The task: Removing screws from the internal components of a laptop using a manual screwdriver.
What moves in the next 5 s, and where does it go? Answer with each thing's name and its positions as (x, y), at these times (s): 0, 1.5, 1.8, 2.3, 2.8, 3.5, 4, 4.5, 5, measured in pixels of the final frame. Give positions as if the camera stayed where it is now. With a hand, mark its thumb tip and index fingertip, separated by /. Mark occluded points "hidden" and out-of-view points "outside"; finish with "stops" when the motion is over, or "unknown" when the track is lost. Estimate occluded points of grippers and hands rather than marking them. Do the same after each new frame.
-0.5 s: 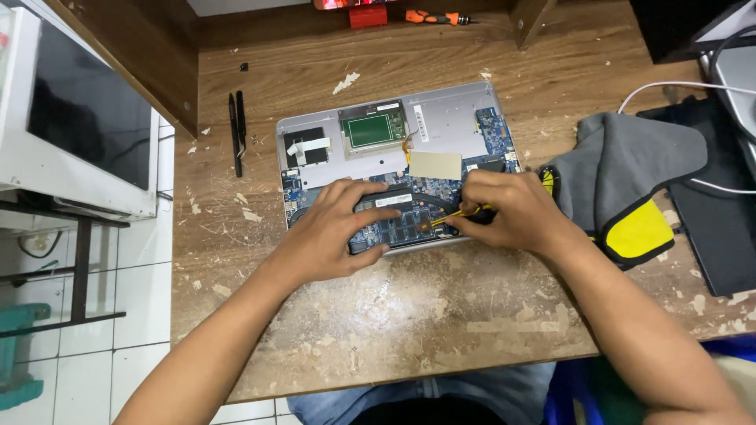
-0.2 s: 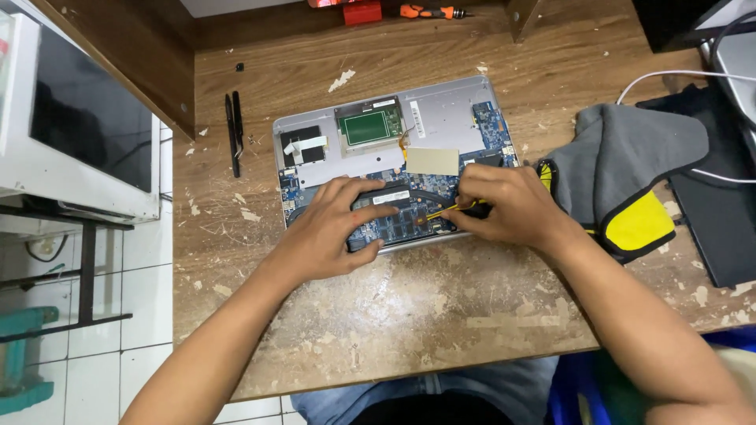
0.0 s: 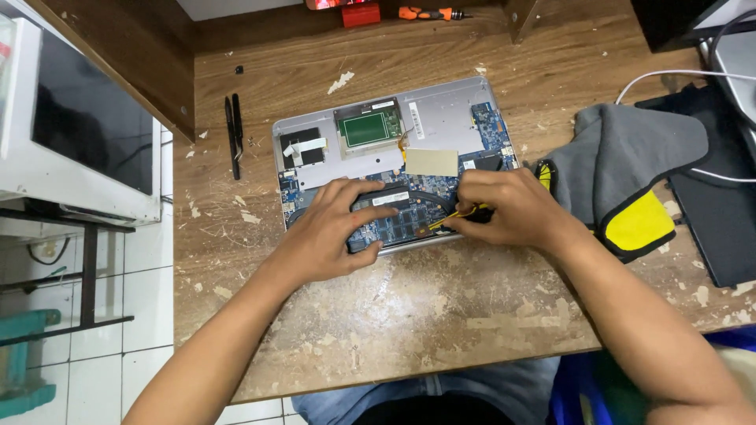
yellow and black screwdriver: (458, 215) (425, 204) (421, 206) (446, 198) (459, 197) (431, 205) (431, 207) (445, 203) (434, 203)
left hand: (377, 247)/(391, 217) (384, 252)/(387, 211) stops
right hand: (451, 220)/(471, 216) (431, 205)/(421, 202) (425, 208)/(415, 203) (455, 199)/(445, 191) (466, 198)/(459, 189) (438, 207)/(432, 202) (438, 207)/(433, 202) (454, 203)/(446, 196) (442, 204)/(436, 198)

